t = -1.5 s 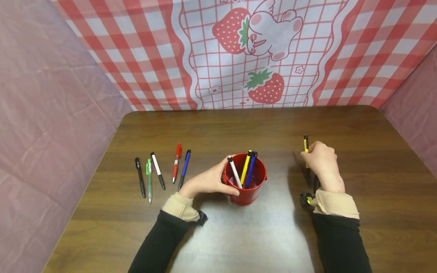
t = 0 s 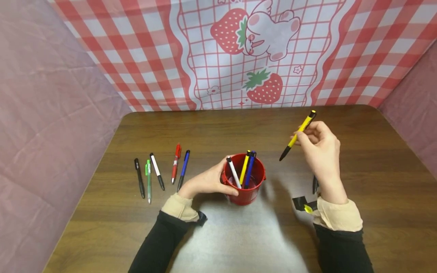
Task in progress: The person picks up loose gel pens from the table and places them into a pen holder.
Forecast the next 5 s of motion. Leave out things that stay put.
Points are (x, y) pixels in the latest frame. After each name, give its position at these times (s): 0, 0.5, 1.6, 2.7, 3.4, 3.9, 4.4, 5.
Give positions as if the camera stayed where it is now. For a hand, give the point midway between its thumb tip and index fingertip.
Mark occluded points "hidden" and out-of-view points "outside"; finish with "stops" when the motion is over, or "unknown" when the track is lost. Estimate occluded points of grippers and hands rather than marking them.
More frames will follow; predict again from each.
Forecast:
yellow pen with black grip: (298, 136) (284, 138) (265, 154) (253, 170) stops
blue pen with black grip: (314, 185) (314, 185) (314, 185) (314, 185) (314, 185) hidden hidden (316, 154)
right hand: (301, 130) (288, 134) (271, 146) (261, 159) (262, 154) (292, 148) (315, 153) (321, 158)

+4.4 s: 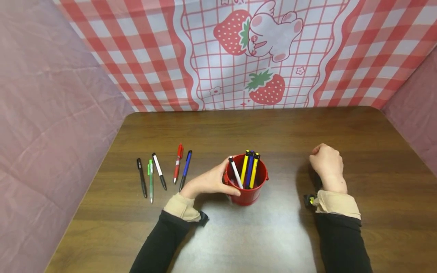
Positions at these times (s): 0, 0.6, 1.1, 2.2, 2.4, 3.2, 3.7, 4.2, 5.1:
blue pen with black grip: hidden (318, 155) (316, 158) (316, 155) (315, 155) (314, 144) (307, 141) (302, 141) (271, 159)
right hand: (317, 154) (324, 159) (322, 164) (326, 145) (329, 140) (330, 135) (323, 129) (317, 126) (281, 142)

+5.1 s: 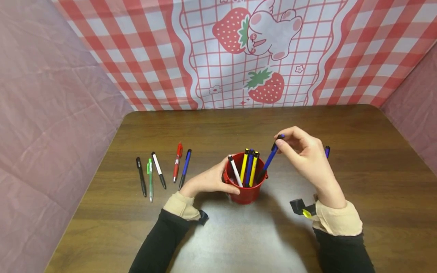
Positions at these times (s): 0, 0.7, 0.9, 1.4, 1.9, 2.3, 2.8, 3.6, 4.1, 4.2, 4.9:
blue pen with black grip: (270, 158) (262, 167) (260, 169) (256, 171) stops
blue pen with black grip: (327, 152) (327, 152) (327, 152) (327, 152) (327, 152) (327, 152) (327, 152) (323, 167) stops
right hand: (280, 141) (268, 149) (265, 151) (261, 155) (260, 155) (272, 145) (311, 139) (329, 152) (329, 157) stops

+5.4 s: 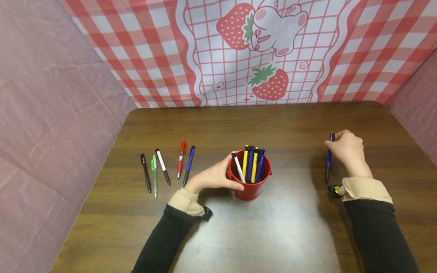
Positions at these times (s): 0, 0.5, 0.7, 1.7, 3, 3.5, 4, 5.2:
blue pen with black grip: (329, 158) (319, 145) (316, 138) (308, 137) (279, 152) (270, 159) (265, 165) (263, 167)
right hand: (333, 142) (329, 132) (329, 129) (323, 120) (291, 133) (277, 143) (270, 151) (266, 154)

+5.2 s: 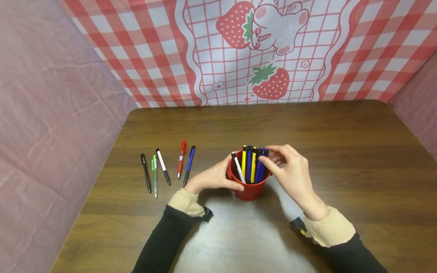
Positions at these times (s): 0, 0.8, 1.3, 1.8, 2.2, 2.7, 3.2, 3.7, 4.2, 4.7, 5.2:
blue pen with black grip: (189, 165) (189, 165) (189, 165) (189, 165) (189, 165) (189, 165) (193, 154) (196, 155) (196, 156) (196, 150) (195, 141)
left hand: (248, 169) (247, 171) (247, 171) (248, 172) (244, 173) (218, 159) (194, 156) (194, 159) (194, 159) (195, 153) (198, 144)
right hand: (266, 154) (263, 168) (258, 172) stops

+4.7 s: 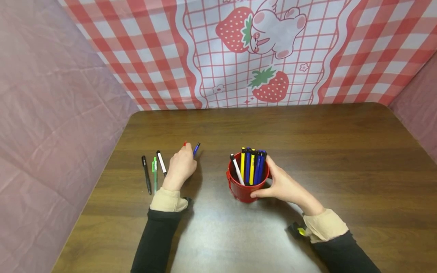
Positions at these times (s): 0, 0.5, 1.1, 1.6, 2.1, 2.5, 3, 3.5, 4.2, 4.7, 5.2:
blue pen with black grip: (195, 152) (194, 143) (200, 143) (197, 137) (214, 147) (225, 156) (228, 158) (232, 165) (235, 168) stops
left hand: (194, 155) (197, 146) (202, 138) (200, 133) (217, 141) (226, 145) (229, 146) (231, 153) (235, 157) stops

